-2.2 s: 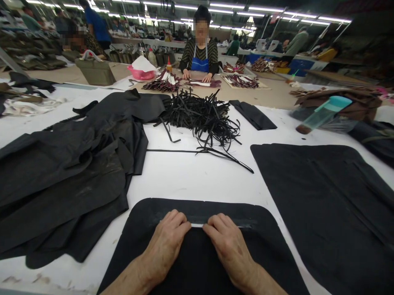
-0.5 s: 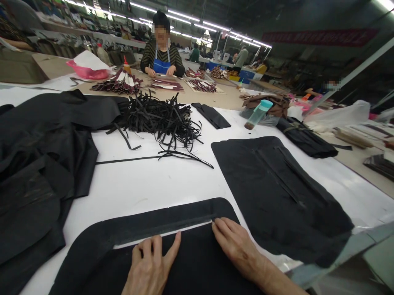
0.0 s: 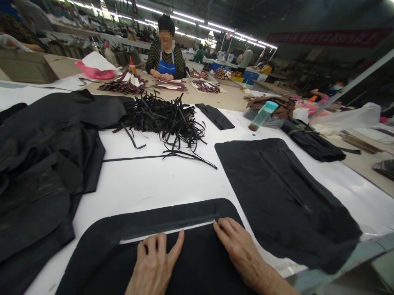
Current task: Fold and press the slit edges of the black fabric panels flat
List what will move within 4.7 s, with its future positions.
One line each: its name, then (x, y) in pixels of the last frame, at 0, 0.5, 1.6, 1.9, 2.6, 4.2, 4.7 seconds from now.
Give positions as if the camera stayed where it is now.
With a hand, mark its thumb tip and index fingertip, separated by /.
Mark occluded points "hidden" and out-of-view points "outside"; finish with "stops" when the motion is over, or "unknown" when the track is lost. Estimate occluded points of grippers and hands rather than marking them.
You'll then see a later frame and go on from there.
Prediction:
black fabric panel with slit: (175, 261) (169, 264) (155, 270) (156, 270) (170, 265) (153, 269) (155, 265)
left hand: (159, 254)/(184, 231) (171, 253)/(182, 230) (103, 263)/(124, 246) (108, 264)/(131, 246) (138, 266)/(155, 240) (94, 263)/(116, 250) (114, 241)/(126, 244)
right hand: (226, 238)/(213, 225) (202, 245)/(185, 236) (199, 245)/(181, 235) (177, 245)/(163, 244) (192, 243)/(179, 238) (184, 242)/(181, 249) (149, 237)/(140, 237)

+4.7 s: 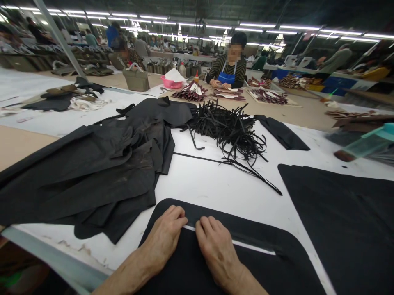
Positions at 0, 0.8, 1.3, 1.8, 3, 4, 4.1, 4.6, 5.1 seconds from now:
black fabric panel with slit: (211, 264) (210, 264) (210, 262) (210, 260) (212, 261) (220, 263) (219, 261) (220, 261) (223, 261)
left hand: (180, 222)/(188, 229) (183, 220)/(188, 227) (183, 217)/(186, 224) (184, 215)/(187, 221) (177, 226)/(189, 221) (194, 237)/(211, 228) (195, 238)/(211, 228) (198, 242)/(215, 229) (214, 245)/(224, 231)
right hand: (203, 234)/(196, 228) (209, 230)/(204, 232) (221, 228)/(217, 235) (222, 226)/(217, 231) (225, 225)/(221, 229) (244, 237)/(245, 240) (249, 238)/(251, 244) (252, 232)/(250, 237) (255, 233)/(251, 237)

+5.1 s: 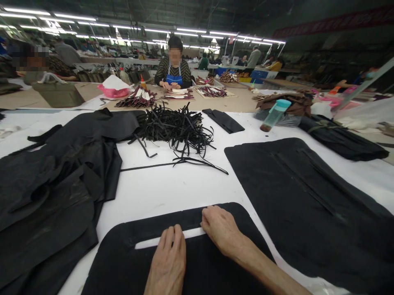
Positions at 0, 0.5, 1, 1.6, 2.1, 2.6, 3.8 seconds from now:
left hand: (173, 251)/(183, 231) (183, 246)/(196, 227) (191, 247)/(200, 228) (203, 240)/(213, 222) (200, 239)/(215, 222) (202, 238)/(216, 223) (189, 232)/(193, 239)
right hand: (208, 220)/(206, 225) (211, 223)/(209, 225) (224, 221)/(223, 224) (225, 221)/(225, 220) (227, 224)/(228, 221) (230, 222)/(229, 222) (210, 230)/(210, 232)

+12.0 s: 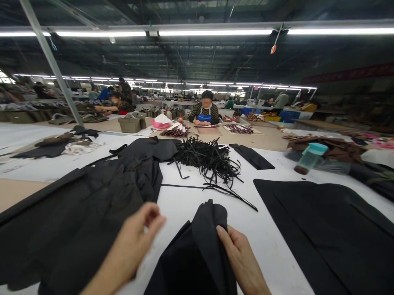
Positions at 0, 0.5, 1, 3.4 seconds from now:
black fabric panel with slit: (197, 258) (206, 270) (211, 284) outside
left hand: (162, 216)/(155, 221) (185, 243)/(188, 254) (152, 229)/(146, 235) (156, 293)/(162, 289)
right hand: (216, 224)/(212, 239) (232, 233)/(235, 252) (282, 247)/(294, 268) unknown

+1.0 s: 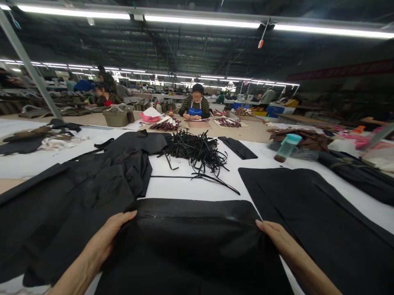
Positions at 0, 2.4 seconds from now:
black fabric panel with slit: (196, 254) (202, 292)
left hand: (141, 214)/(136, 220) (146, 267)/(152, 264)

